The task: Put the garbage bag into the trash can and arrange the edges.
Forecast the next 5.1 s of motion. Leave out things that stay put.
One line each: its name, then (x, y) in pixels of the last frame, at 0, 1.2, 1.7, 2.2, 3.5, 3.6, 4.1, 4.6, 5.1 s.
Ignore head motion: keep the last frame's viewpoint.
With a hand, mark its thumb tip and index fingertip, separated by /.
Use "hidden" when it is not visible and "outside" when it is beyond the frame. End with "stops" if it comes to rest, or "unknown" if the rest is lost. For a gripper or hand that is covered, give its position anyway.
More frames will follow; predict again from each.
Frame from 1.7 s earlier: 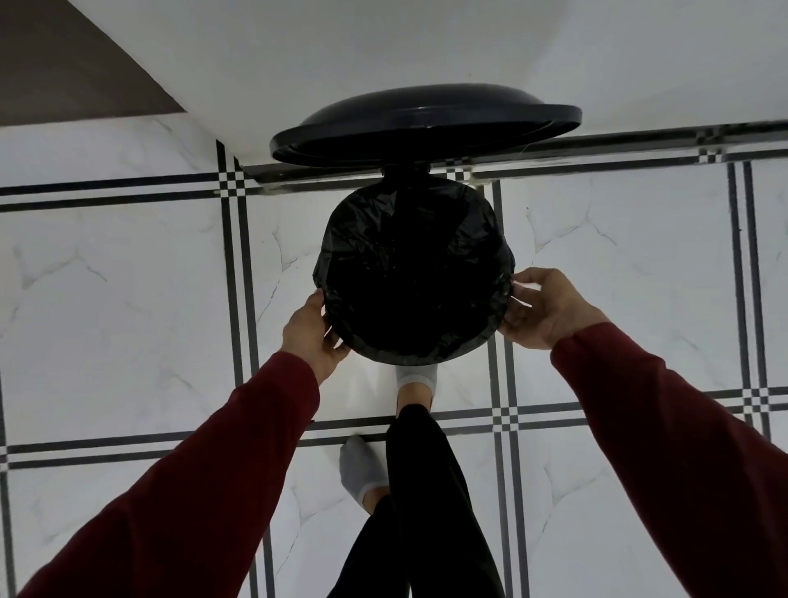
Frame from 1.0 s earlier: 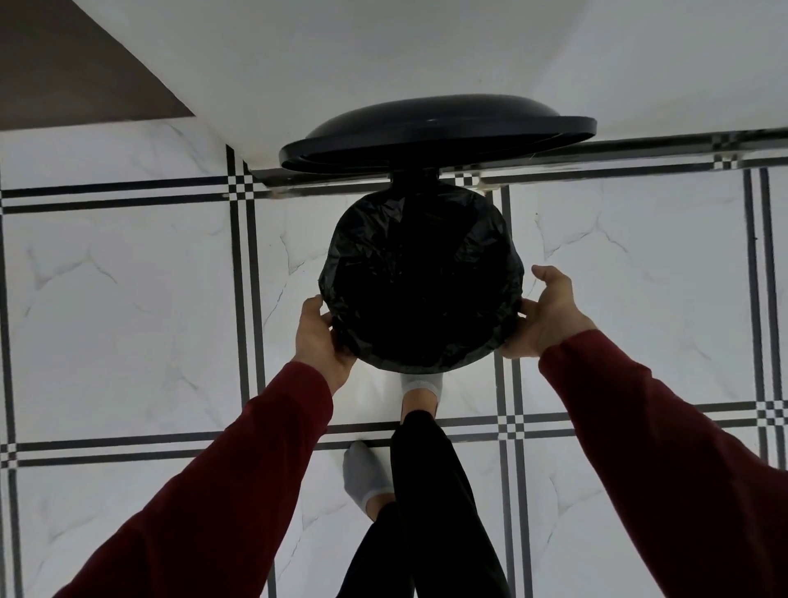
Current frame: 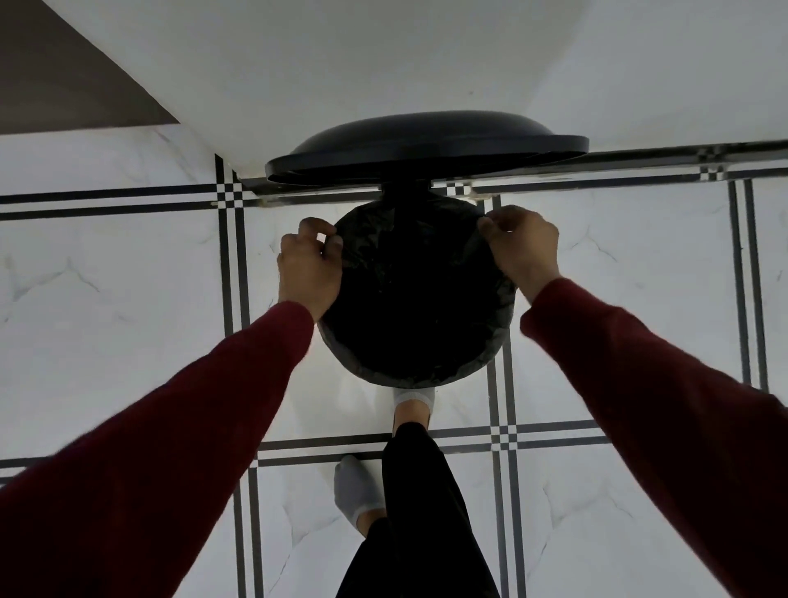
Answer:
black garbage bag: (415, 290) (414, 288) (412, 287) (412, 288) (426, 280) (425, 277) (428, 284) (406, 290) (412, 291)
left hand: (334, 237)/(331, 233) (348, 200)/(355, 233) (306, 216)/(319, 230) (321, 312)/(338, 313) (317, 308)/(339, 315) (316, 305)/(335, 307) (318, 307)/(334, 309) (323, 322)/(329, 319) (329, 317)/(337, 317)
right hand: (481, 220)/(482, 223) (450, 197)/(449, 206) (470, 183)/(467, 203) (507, 291)/(494, 302) (403, 292)/(408, 279) (401, 294)/(402, 288) (400, 310)/(409, 305) (471, 298)/(462, 278) (507, 296)/(503, 300)

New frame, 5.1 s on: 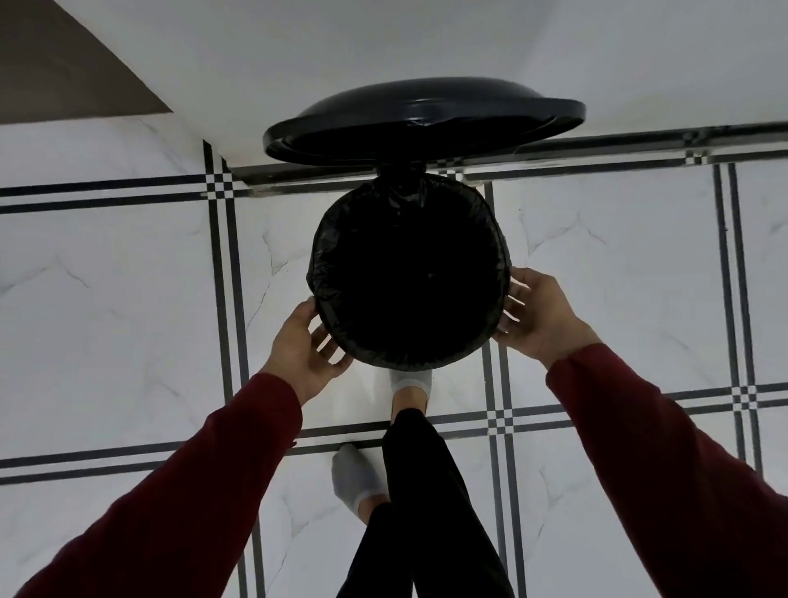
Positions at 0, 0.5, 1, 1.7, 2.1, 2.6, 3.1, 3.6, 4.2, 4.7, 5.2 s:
left hand: (327, 301)/(335, 302) (312, 320)/(338, 325) (341, 319)/(355, 321) (335, 327)/(342, 316) (324, 299)/(336, 301) (310, 302)/(322, 298) (316, 294)/(325, 305) (300, 299)/(335, 304) (299, 250)/(313, 266) (304, 229)/(330, 251) (314, 226)/(333, 249)
right hand: (504, 276)/(499, 280) (508, 296)/(497, 309) (506, 303)/(506, 295) (504, 290)/(500, 290) (504, 283)/(488, 289) (499, 281)/(507, 291) (499, 281)/(496, 288) (517, 284)/(490, 294) (499, 236)/(495, 233) (485, 208)/(487, 225) (490, 202)/(476, 221)

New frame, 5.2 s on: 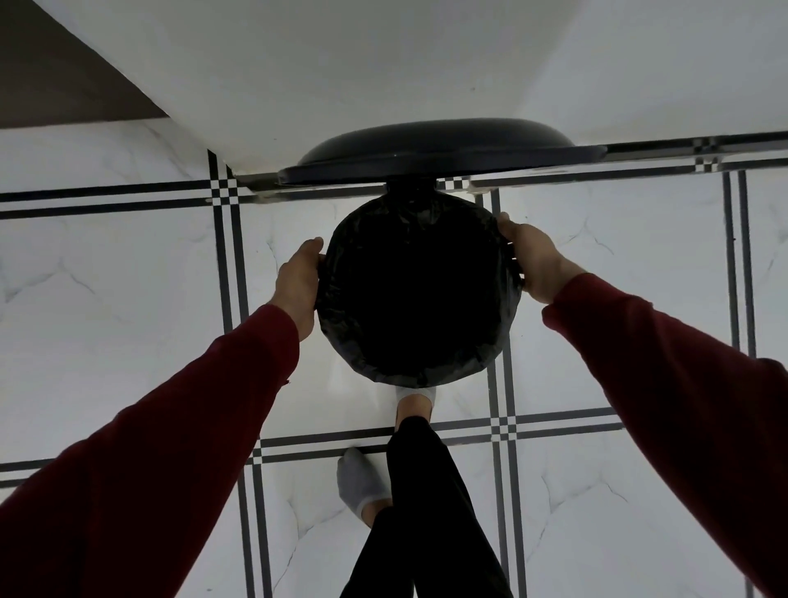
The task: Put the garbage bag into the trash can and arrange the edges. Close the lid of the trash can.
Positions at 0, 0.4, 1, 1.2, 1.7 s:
black round trash can lid: (440, 153) (440, 153) (440, 153) (440, 153) (432, 222)
left hand: (322, 243)/(341, 266) (321, 244)/(335, 267) (348, 242)/(346, 238) (348, 229)/(294, 218) (406, 287)/(396, 183)
right hand: (499, 219)/(484, 238) (490, 207)/(482, 236) (534, 219)/(518, 227) (569, 180)/(586, 169) (465, 279)/(472, 180)

